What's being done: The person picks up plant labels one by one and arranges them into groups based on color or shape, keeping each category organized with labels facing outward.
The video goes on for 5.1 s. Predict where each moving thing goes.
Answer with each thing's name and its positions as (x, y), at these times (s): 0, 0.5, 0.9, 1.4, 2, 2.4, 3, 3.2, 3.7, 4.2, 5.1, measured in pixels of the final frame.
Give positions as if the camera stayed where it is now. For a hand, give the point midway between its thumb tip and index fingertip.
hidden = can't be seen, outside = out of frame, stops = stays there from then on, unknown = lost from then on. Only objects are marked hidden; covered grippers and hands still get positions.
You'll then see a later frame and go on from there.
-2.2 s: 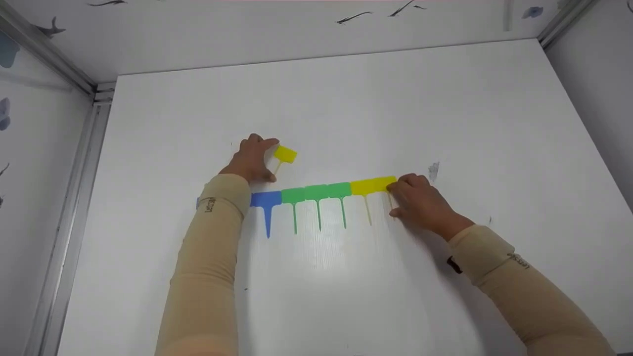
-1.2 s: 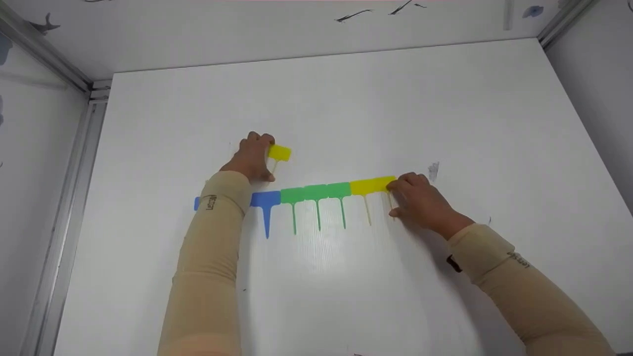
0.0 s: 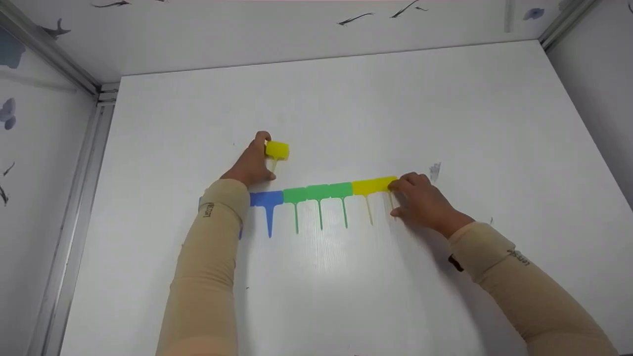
yellow plant label: (277, 151) (277, 152) (277, 151) (277, 146) (284, 140) (284, 140) (292, 139) (295, 140) (301, 142) (317, 148) (354, 162)
left hand: (280, 159) (279, 158) (279, 158) (279, 150) (286, 146) (287, 146) (295, 147) (297, 147) (303, 149) (319, 156) (355, 169)
right hand: (395, 202) (395, 202) (395, 202) (395, 202) (395, 202) (395, 202) (395, 202) (394, 202) (396, 201) (403, 199) (423, 194)

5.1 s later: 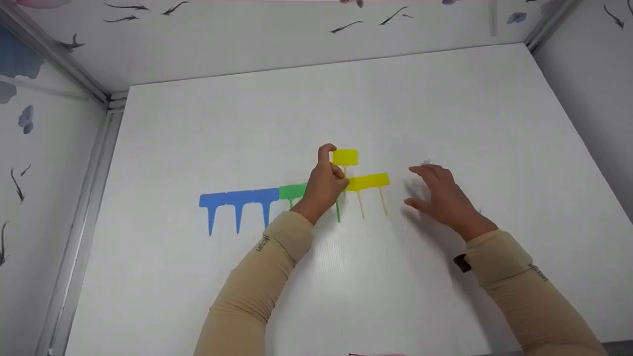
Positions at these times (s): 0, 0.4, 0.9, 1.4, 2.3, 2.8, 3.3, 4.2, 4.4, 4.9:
yellow plant label: (345, 158) (356, 158) (373, 162) (385, 166) (395, 171) (402, 175) (401, 177) (406, 181) stops
left hand: (346, 165) (357, 166) (373, 169) (386, 172) (395, 176) (403, 179) (404, 181) (411, 187) stops
right hand: (413, 188) (422, 187) (423, 187) (426, 188) (431, 189) (434, 188) (436, 188) stops

